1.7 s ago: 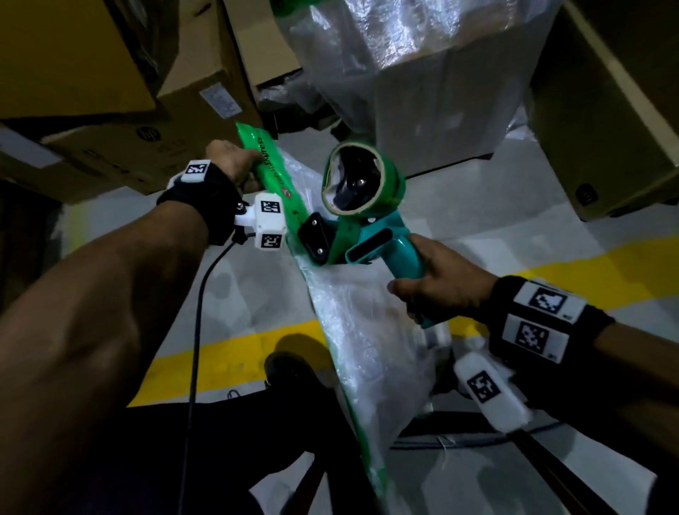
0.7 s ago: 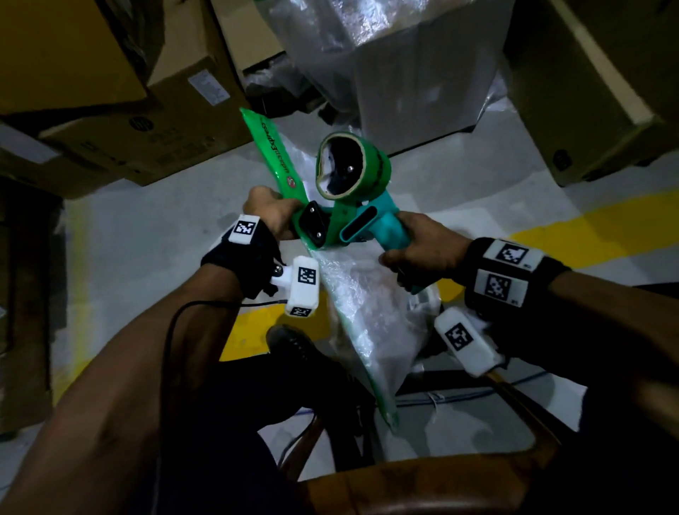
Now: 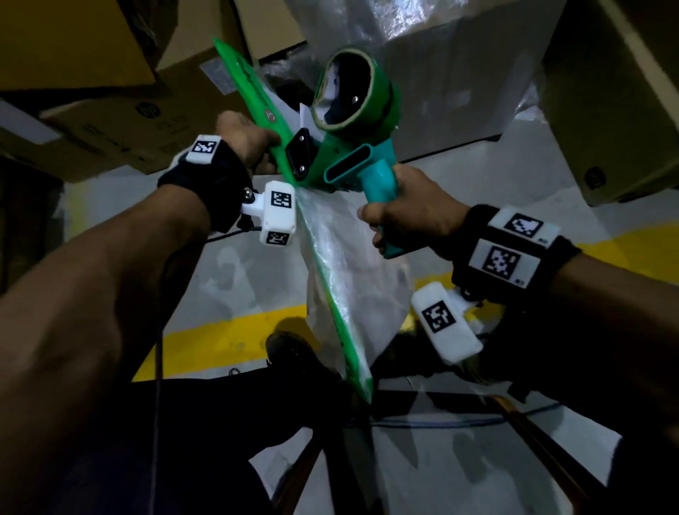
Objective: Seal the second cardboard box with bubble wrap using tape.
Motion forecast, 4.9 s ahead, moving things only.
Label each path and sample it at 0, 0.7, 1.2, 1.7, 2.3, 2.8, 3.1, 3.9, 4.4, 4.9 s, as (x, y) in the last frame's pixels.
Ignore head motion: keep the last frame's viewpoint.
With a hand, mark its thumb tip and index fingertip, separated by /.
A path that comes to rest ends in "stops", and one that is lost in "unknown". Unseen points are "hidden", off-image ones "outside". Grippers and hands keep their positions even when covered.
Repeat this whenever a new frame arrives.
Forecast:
teal tape dispenser with green tape: (351, 141) (357, 192) (370, 216) (373, 221) (353, 169) (353, 163) (354, 172) (354, 214) (360, 211) (357, 226)
translucent plastic-wrapped package with green taped edge: (337, 223) (330, 240) (334, 255) (340, 257) (333, 225) (327, 215) (327, 221) (307, 211) (309, 210) (312, 221)
left hand: (276, 141)/(272, 141) (271, 147)/(268, 150) (289, 163)/(294, 161) (320, 215)/(319, 218) (290, 167)/(291, 168) (288, 158)/(287, 165) (287, 164)/(286, 169) (258, 158)/(259, 162) (276, 164)/(284, 166) (300, 225)/(300, 228)
right hand: (364, 211)/(371, 196) (376, 260)/(383, 224) (390, 285)/(398, 252) (396, 287)/(399, 250) (363, 243)/(368, 215) (368, 231)/(374, 213) (370, 241)/(374, 214) (380, 284)/(387, 249) (391, 272)/(394, 236) (388, 284)/(391, 252)

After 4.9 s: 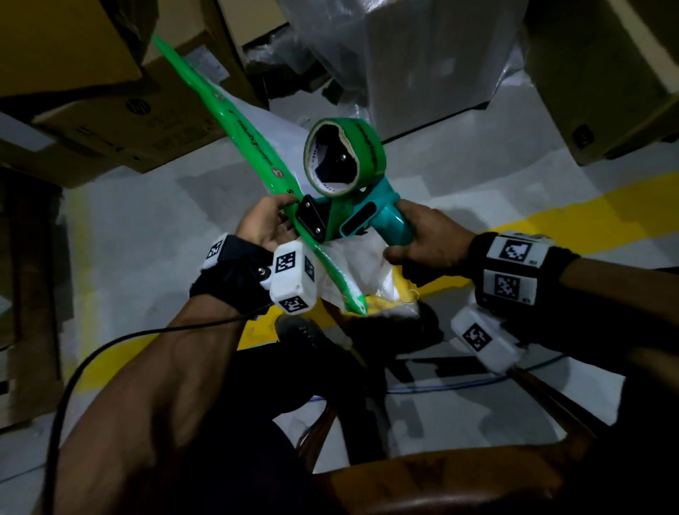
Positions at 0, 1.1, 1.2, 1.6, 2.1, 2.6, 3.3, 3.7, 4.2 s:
teal tape dispenser with green tape: (351, 196) (327, 179) (324, 179) (336, 208) (346, 229) (346, 212) (337, 206) (341, 199) (340, 211)
translucent plastic-wrapped package with green taped edge: (308, 196) (293, 190) (291, 191) (279, 186) (285, 184) (291, 183) (293, 182) (293, 180) (295, 186)
left hand: (297, 202)/(297, 204) (263, 195)/(271, 189) (261, 195)/(270, 189) (252, 188)/(260, 189) (263, 189)/(273, 190) (280, 213)/(287, 216) (293, 213)/(307, 218) (271, 204)/(283, 206) (294, 216)/(299, 218)
right hand: (385, 249)/(385, 218) (354, 239)/(353, 210) (351, 240)/(352, 211) (370, 259)/(367, 222) (384, 282)/(379, 250) (379, 275)/(379, 243) (365, 270)/(366, 241) (366, 264)/(366, 234) (363, 275)/(368, 248)

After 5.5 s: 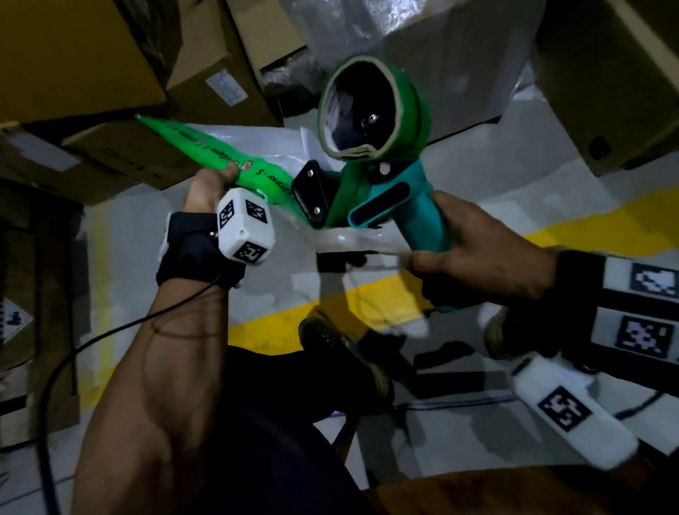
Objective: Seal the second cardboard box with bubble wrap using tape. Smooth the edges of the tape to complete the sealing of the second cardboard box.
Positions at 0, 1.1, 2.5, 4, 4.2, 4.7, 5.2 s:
teal tape dispenser with green tape: (377, 172) (449, 189) (419, 194) outside outside hidden hidden
translucent plastic-wrapped package with green taped edge: (284, 181) (331, 189) (299, 212) (307, 203) (293, 200) (306, 153) (306, 153)
left hand: (239, 167)/(249, 177) (360, 200)/(338, 147) (329, 200)/(329, 184) (366, 228)/(372, 208) (408, 198)/(404, 179) outside outside
right hand: (403, 255)/(406, 215) (469, 262)/(463, 235) (489, 253)/(457, 227) outside outside unknown

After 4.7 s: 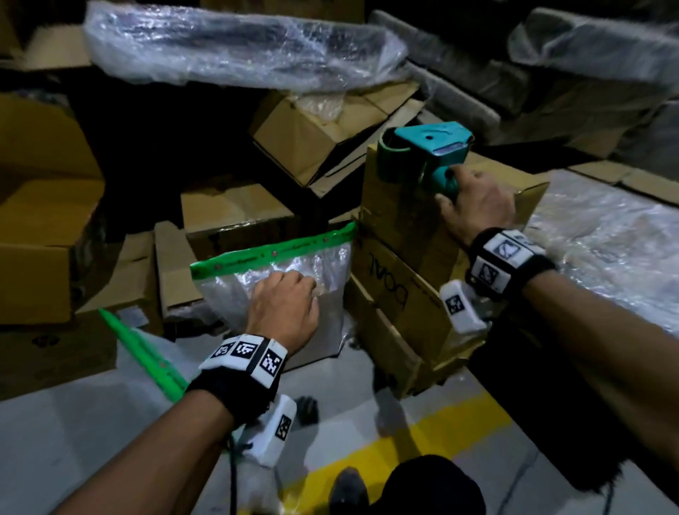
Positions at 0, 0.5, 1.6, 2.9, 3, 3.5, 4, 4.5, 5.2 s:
teal tape dispenser with green tape: (426, 152) (470, 157) hidden hidden hidden hidden hidden hidden hidden
translucent plastic-wrapped package with green taped edge: (175, 393) (175, 393) (169, 417) (199, 421) (200, 421) (206, 421) (198, 426) stops
left hand: (317, 294)/(314, 284) (325, 288)/(320, 280) (194, 441)/(212, 407) (228, 386)/(225, 385) (233, 386)/(229, 385) (295, 396)/(288, 388) (278, 407)/(276, 398) (281, 405)/(277, 397) (271, 412)/(275, 402)
right hand: (440, 195)/(455, 172) (463, 180)/(478, 176) (274, 400)/(275, 379) (249, 387)/(248, 391) (251, 391)/(248, 393) (308, 405)/(303, 412) (311, 425)/(307, 425) (289, 422)/(291, 430) (303, 423)/(308, 410)

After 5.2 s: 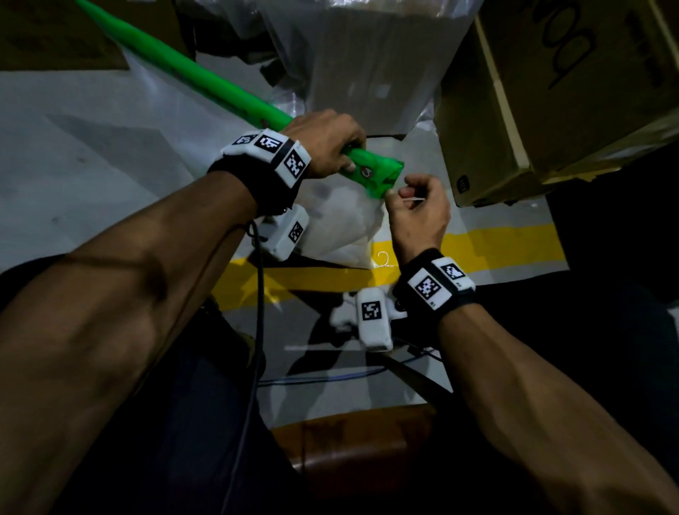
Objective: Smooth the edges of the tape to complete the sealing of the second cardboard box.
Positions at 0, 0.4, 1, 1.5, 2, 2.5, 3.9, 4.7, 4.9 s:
left hand: (354, 166)/(358, 155) (352, 169)/(353, 159) (347, 169)/(350, 160) (356, 192)/(355, 160) (374, 179)/(355, 164) (372, 175)/(360, 170) (314, 163)/(315, 145) (323, 168)/(326, 165) (322, 161)/(321, 161)
right hand: (392, 191)/(402, 178) (371, 191)/(385, 183) (363, 188)/(381, 181) (383, 181)/(389, 165) (380, 170)/(378, 170) (382, 169)/(385, 184) (358, 175)/(362, 185) (340, 168)/(344, 178) (352, 173)/(350, 177)

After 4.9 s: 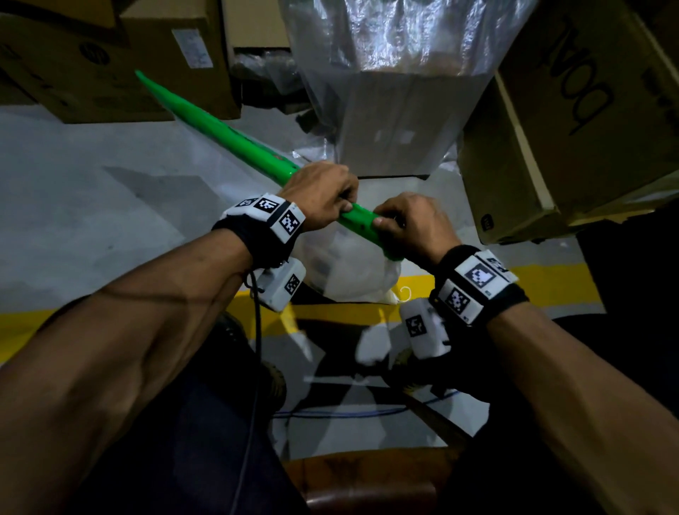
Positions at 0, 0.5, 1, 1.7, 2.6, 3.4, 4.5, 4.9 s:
translucent plastic-wrapped package with green taped edge: (292, 212) (294, 213) (292, 214) (286, 209) (310, 233) (305, 230) (296, 223) (293, 225)
left hand: (349, 205)/(349, 205) (352, 199)/(352, 203) (334, 195)/(327, 196) (295, 169)/(299, 167) (362, 209)/(352, 194) (308, 192)/(300, 182) (265, 187)/(256, 179) (264, 183)/(256, 177)
right hand: (377, 215)/(375, 219) (375, 217)/(376, 217) (375, 217)/(380, 220) (379, 201)/(381, 200) (382, 209)/(386, 201) (440, 226)/(439, 207) (359, 172)/(366, 171) (330, 167)/(340, 182)

